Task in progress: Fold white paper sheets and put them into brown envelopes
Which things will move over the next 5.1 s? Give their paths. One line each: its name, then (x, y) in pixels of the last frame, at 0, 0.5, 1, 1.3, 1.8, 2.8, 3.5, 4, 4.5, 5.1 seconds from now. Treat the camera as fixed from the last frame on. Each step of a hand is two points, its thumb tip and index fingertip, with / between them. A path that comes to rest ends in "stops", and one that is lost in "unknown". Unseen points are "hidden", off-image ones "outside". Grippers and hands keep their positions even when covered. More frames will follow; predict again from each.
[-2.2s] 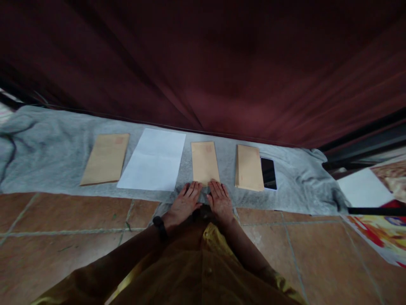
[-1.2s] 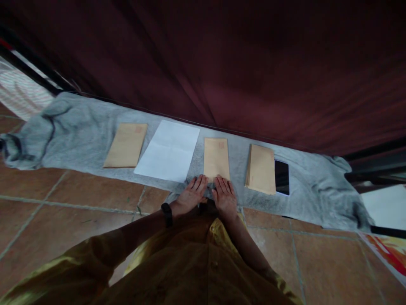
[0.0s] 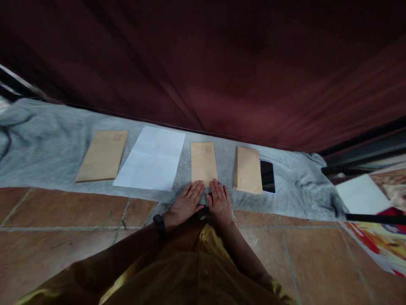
left hand: (203, 206)/(204, 188) (201, 205)/(204, 187) (201, 206)/(204, 187) (201, 207)/(203, 188) (202, 206)/(198, 187) (200, 183)/(195, 181) (202, 183)/(195, 181) (203, 184)/(198, 181) (203, 178)/(201, 181) (210, 188)/(208, 184)
right hand: (209, 196)/(211, 183) (207, 197)/(209, 184) (204, 197)/(206, 185) (207, 198)/(211, 185) (207, 198)/(215, 184) (208, 197)/(215, 184) (199, 197)/(201, 183) (208, 194)/(208, 181) (215, 187)/(209, 179) (214, 183)/(212, 181)

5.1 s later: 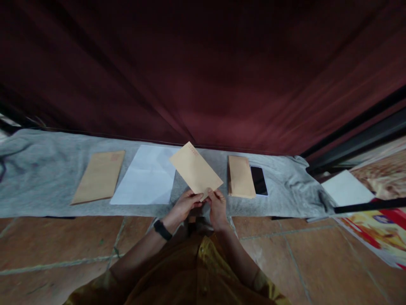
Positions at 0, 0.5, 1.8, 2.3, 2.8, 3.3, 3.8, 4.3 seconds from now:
left hand: (205, 195)/(204, 193) (203, 197)/(200, 195) (192, 194)/(190, 187) (191, 194)/(191, 192) (198, 205)/(205, 198) (200, 212)/(204, 200) (194, 214)/(196, 201) (194, 214)/(196, 202)
right hand: (209, 190)/(208, 189) (210, 191)/(212, 192) (202, 203)/(199, 193) (204, 207)/(204, 196) (207, 207)/(205, 195) (209, 208)/(208, 197) (212, 207)/(210, 196) (196, 199)/(194, 189)

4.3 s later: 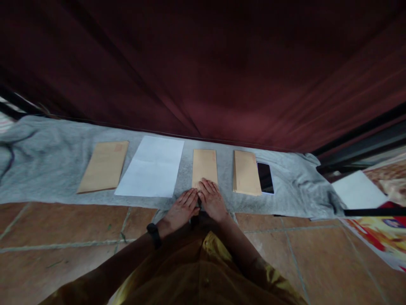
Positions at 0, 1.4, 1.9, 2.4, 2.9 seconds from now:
right hand: (200, 193)/(197, 183) (204, 167)/(206, 158) (207, 201)/(207, 188) (218, 195)/(216, 189) (216, 190)/(217, 189)

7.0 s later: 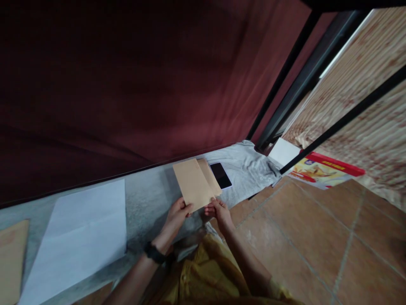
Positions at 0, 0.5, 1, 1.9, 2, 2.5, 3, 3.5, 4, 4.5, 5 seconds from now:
brown envelope: (193, 184) (199, 179) (202, 178) (203, 180) stops
white paper sheet: (81, 233) (81, 233) (81, 233) (81, 233) (81, 233) (81, 233) (82, 237) (88, 240) (137, 225) (146, 219) (140, 168)
left hand: (195, 205)/(194, 203) (201, 195)/(197, 193) (205, 193)/(201, 191) (200, 195)/(194, 187) (200, 195)/(193, 187) (164, 224)/(160, 210) (127, 249)/(104, 247) (121, 270)/(126, 249) (169, 244)/(168, 230) unknown
right hand: (210, 196)/(210, 205) (222, 191)/(221, 195) (220, 196)/(220, 191) (219, 197)/(219, 191) (219, 197)/(219, 191) (207, 207)/(206, 203) (150, 229)/(149, 228) (147, 228)/(145, 227) (163, 208)/(164, 203) (159, 201)/(163, 200) (162, 162)/(164, 160)

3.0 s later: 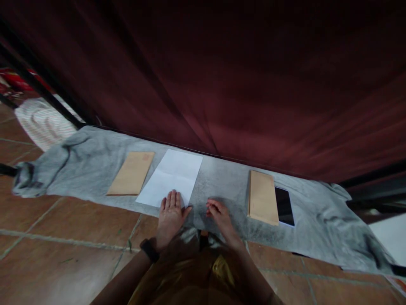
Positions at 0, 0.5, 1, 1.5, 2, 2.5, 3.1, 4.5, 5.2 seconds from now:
white paper sheet: (172, 179) (174, 183) (201, 195) (208, 195) (231, 156) (218, 189) (218, 194) (220, 196) (220, 189)
left hand: (189, 207)/(179, 194) (181, 217)/(188, 206) (218, 229)/(220, 217) unknown
right hand: (209, 205)/(207, 203) (207, 203)/(205, 201) (224, 197)/(224, 193) (225, 189)/(226, 190) (255, 162)/(255, 161) (237, 211)/(234, 200) (234, 231)/(229, 215) (239, 224)/(233, 214) (244, 194)/(242, 196)

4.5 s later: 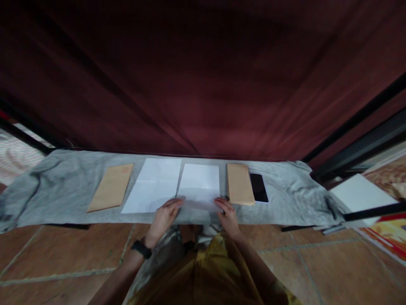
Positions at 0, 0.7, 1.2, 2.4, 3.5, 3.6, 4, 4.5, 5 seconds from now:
white paper sheet: (200, 191) (198, 184) (201, 189) (198, 203) (197, 167) (197, 183) (197, 201) (197, 199) (197, 196)
left hand: (178, 207)/(184, 202) (181, 187)/(180, 184) (182, 201)/(184, 200) unknown
right hand: (220, 211)/(213, 203) (219, 184)/(218, 186) (218, 202)/(216, 200) (218, 201)/(221, 194) (218, 173)/(219, 169) (219, 181)/(220, 179) (218, 206)/(213, 202) (216, 224)/(210, 212) (221, 217)/(214, 210)

